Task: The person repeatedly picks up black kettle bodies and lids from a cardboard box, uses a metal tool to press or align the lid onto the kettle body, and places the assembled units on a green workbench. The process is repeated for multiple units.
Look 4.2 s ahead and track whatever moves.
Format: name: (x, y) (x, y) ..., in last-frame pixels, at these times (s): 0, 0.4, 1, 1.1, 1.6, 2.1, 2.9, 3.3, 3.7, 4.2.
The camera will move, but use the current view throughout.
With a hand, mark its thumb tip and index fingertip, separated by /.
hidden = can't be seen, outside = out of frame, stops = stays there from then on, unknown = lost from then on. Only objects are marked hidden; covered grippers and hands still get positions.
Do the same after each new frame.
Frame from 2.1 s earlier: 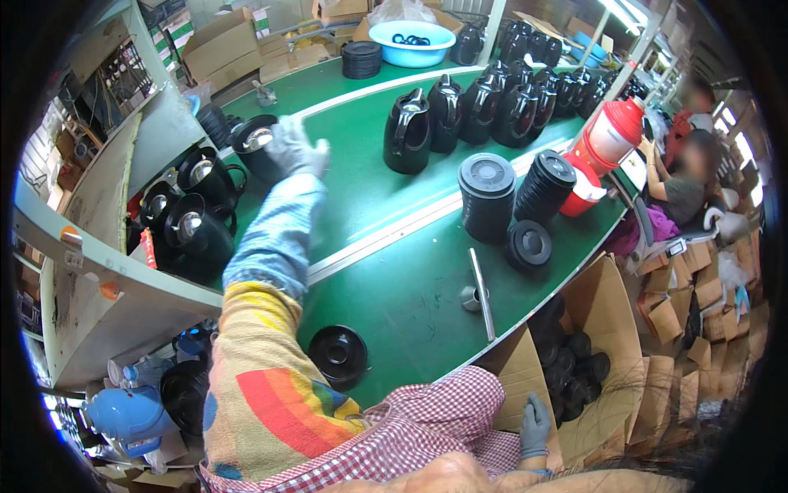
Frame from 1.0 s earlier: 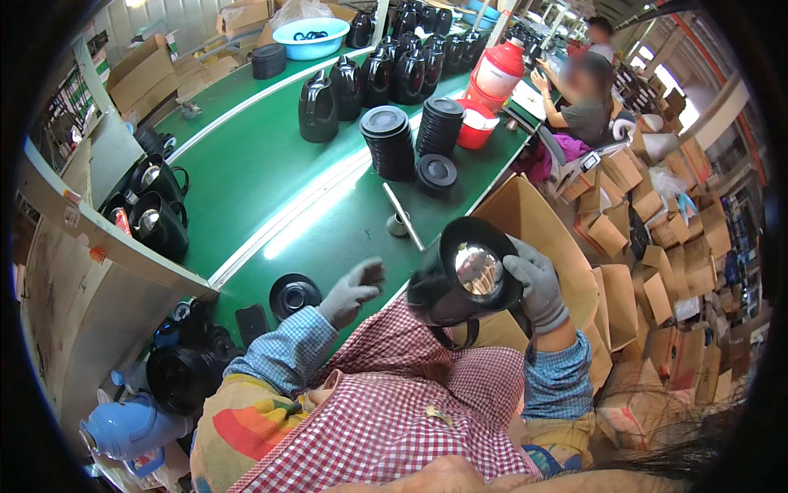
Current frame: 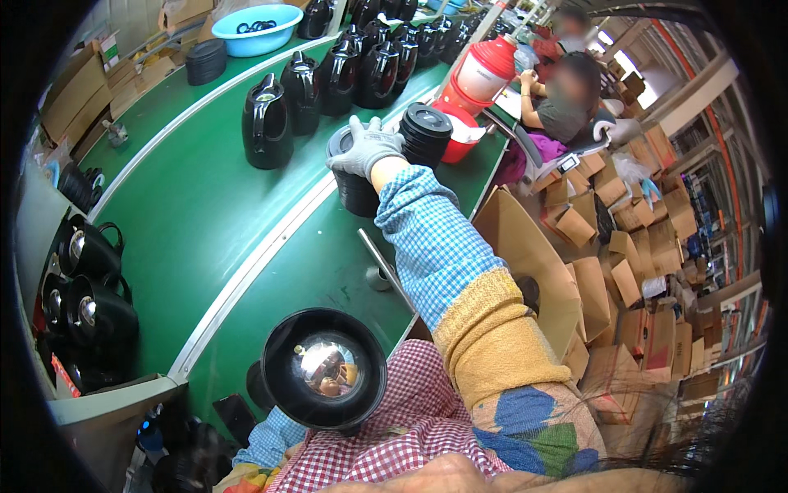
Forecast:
black kettle: hidden hidden outside outside outside (473, 475) (493, 470) (492, 473) (484, 444) (503, 432)
round black lid: (352, 144) (445, 238) (498, 450) (502, 453) (525, 461) (528, 457) (540, 459) (536, 458) (529, 428) (532, 419)
right hand: (330, 167)/(357, 118) (450, 264)/(450, 190) (484, 468)/(497, 391) (486, 470)/(501, 396) (499, 478)/(523, 412) (507, 479)/(518, 412) (514, 480)/(532, 424) (513, 480)/(525, 423) (530, 426)/(513, 380) (538, 399)/(511, 375)

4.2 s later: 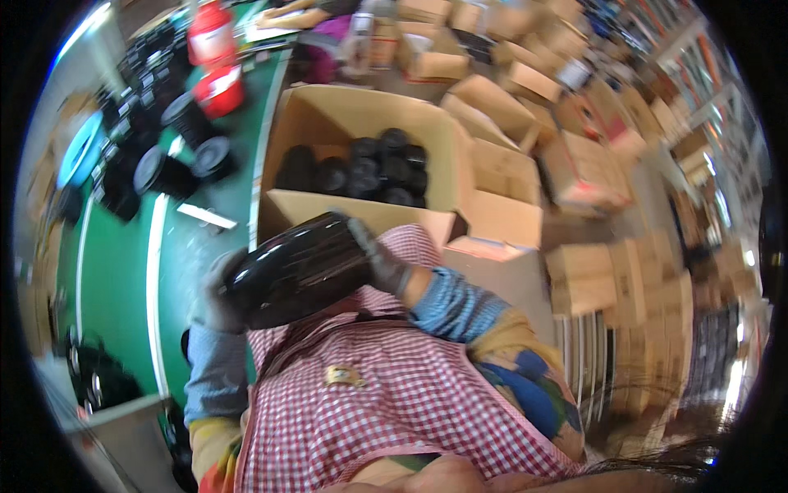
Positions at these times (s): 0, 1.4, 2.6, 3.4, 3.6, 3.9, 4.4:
black kettle: (295, 271) (303, 283) (323, 280) (333, 249) (353, 270) (335, 292) (344, 287)
round black lid: (358, 243) (360, 258) (389, 260) (358, 215) (356, 226) (324, 252) (344, 262)
left hand: (250, 277)/(239, 250) (292, 280)/(303, 255) (281, 292)/(281, 264) (297, 289)/(308, 277) (306, 293)/(295, 255) (303, 317)/(293, 281) (310, 307)/(310, 286)
right hand: (354, 219)/(325, 217) (369, 290)/(347, 209) (394, 275)/(378, 219) (370, 279)/(376, 202) (357, 267)/(370, 214) (401, 220)/(390, 204) (346, 253)/(325, 231)

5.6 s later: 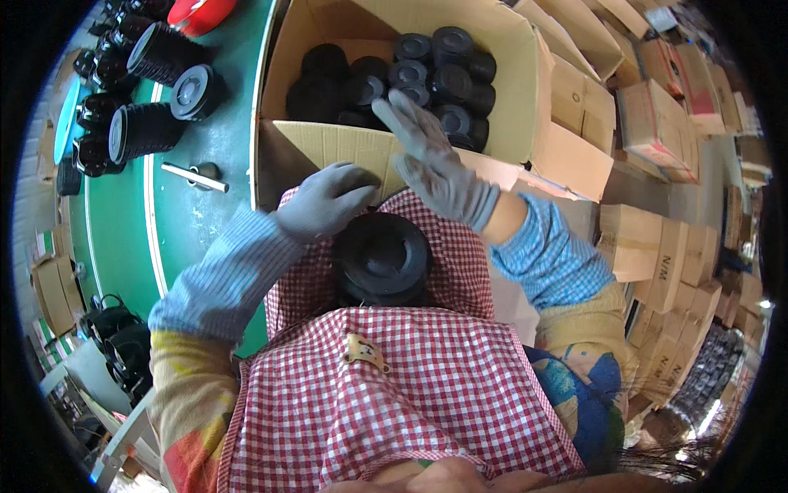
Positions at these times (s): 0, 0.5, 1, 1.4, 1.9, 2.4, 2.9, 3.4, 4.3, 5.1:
black kettle: (380, 267) (373, 277) (382, 286) (371, 257) stops
round black lid: (380, 251) (378, 259) (385, 283) (397, 271) (397, 271) (397, 271) (415, 272) (409, 267) (351, 258) (350, 238)
metal T-handle wrench: (197, 177) (197, 177) (197, 177) (197, 177) (342, 230) (403, 245) (400, 242) (401, 240) (365, 230) (369, 220)
left hand: (371, 190)/(372, 183) (348, 226)/(361, 207) (358, 245)/(373, 229) (182, 188)/(186, 153) (318, 236)/(313, 209) (379, 265)/(375, 242) (391, 289)/(383, 241) (386, 251)/(379, 238) (460, 303)/(477, 260) (475, 274)/(469, 255)
right hand: (393, 164)/(382, 103) (387, 131)/(397, 61) (346, 202)/(331, 152) (474, 168)/(458, 138) (376, 235)/(355, 188) (429, 238)/(399, 215) (413, 234)/(383, 220) (396, 212)/(353, 175) (438, 184)/(367, 198) (316, 202)/(322, 211)

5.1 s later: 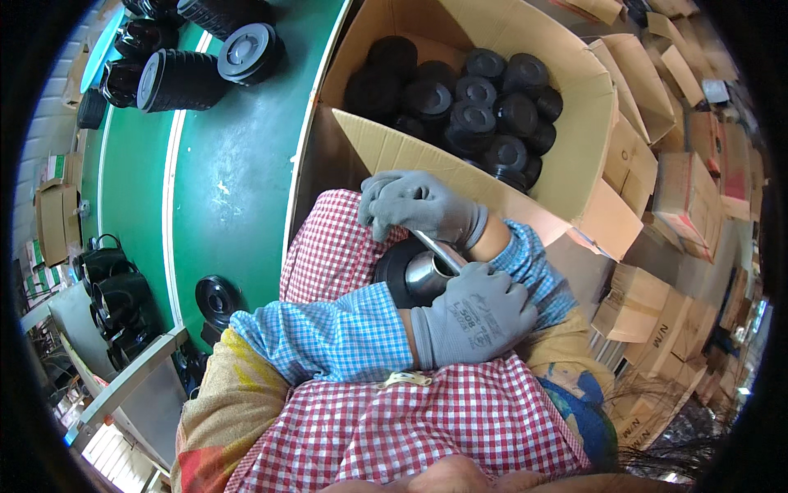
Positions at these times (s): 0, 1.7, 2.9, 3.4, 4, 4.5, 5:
black kettle: (396, 276) (396, 276) (396, 276) (396, 276) (396, 276) (361, 231) (155, 206)
round black lid: (404, 267) (425, 263) (427, 277) (431, 274) (434, 270) (324, 169) hidden
metal T-handle wrench: (433, 259) (460, 260) (453, 263) (452, 249) (557, 247) (518, 272) (182, 231)
left hand: (514, 330)/(515, 311) (459, 376)/(451, 362) (405, 256)/(428, 228) (406, 252)/(450, 225) (351, 254)/(358, 228) (319, 287)/(310, 272) (163, 238)/(158, 230)
right hand: (379, 223)/(380, 232) (459, 223)/(463, 233) (429, 261)/(451, 230) (433, 269)/(433, 231) (529, 220)/(526, 201) (509, 203)/(510, 197) (278, 173)/(291, 131)

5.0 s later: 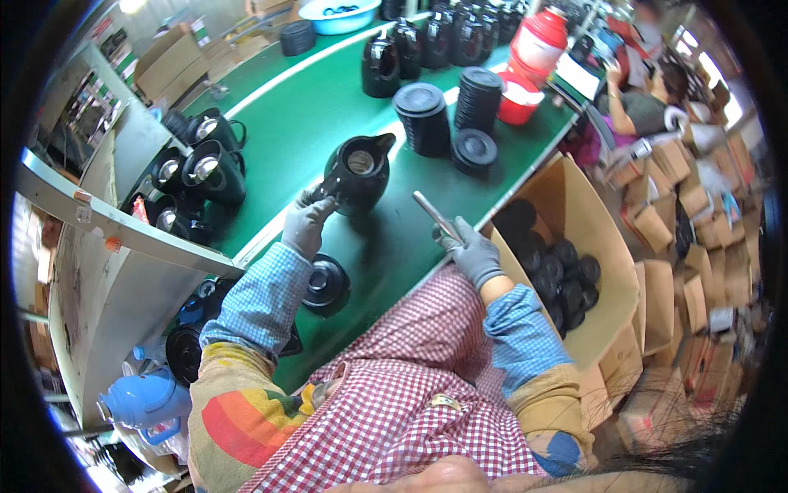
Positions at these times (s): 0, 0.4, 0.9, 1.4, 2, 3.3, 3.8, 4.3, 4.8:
black kettle: (357, 175) (336, 101) (352, 79) stops
metal T-handle wrench: (440, 222) (416, 195) stops
black kettle: (214, 133) (214, 133) (214, 133) (209, 137) (436, 221) (387, 272) (409, 262) (410, 309) (435, 339)
round black lid: (475, 148) (475, 148) (475, 148) (475, 148) (475, 148) (468, 148) (476, 222) (474, 309) (500, 349)
left hand: (332, 199)/(329, 189) (327, 105)/(319, 109) (295, 107)/(277, 95) (224, 125)/(218, 121) (395, 258)/(414, 247) (382, 247)/(406, 241) (399, 243)/(426, 236) unknown
right hand: (445, 238)/(462, 219) (477, 244)/(487, 229) (522, 306)/(523, 298) (529, 329)/(532, 320) (479, 221)/(476, 203) (452, 161)/(479, 125) (479, 244)/(484, 180) (461, 359)/(479, 264) (476, 398)/(495, 315)

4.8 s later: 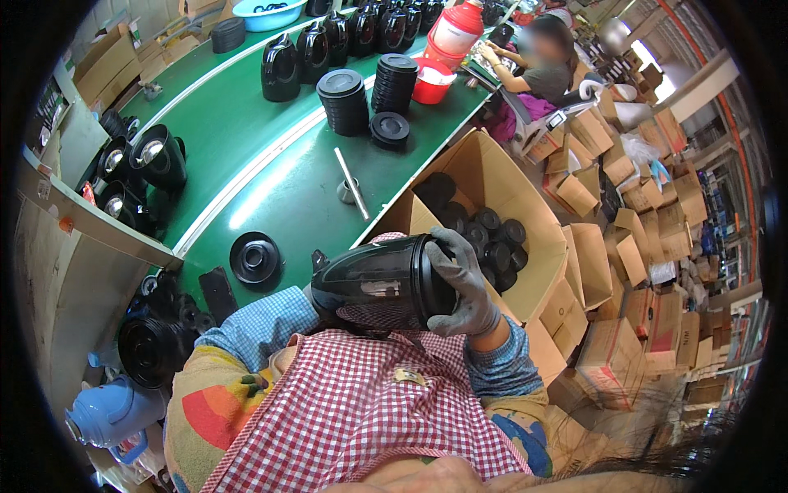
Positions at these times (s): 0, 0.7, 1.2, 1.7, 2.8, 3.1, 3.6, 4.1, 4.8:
black kettle: (373, 286) (388, 298) (393, 295) (406, 302) (416, 263) (414, 276) (421, 289) (422, 300) (443, 283)
round black lid: (435, 281) (454, 301) (467, 300) (475, 319) (489, 280) (487, 293) (493, 310) (487, 318) (500, 286)
left hand: (367, 255)/(401, 244) (372, 273)/(396, 259) (356, 274)/(375, 260) (398, 290)/(416, 281) (370, 242)/(374, 220) (376, 245)/(387, 235) (386, 265)/(397, 250) (396, 282)/(421, 272) (413, 281)/(428, 265)
right hand: (422, 330)/(424, 248) (444, 349)/(441, 269) (460, 332)/(463, 262) (449, 373)/(470, 308) (504, 296)/(490, 246) (491, 309)/(498, 251) (493, 321)/(494, 270) (470, 353)/(501, 286) (482, 326)/(503, 277)

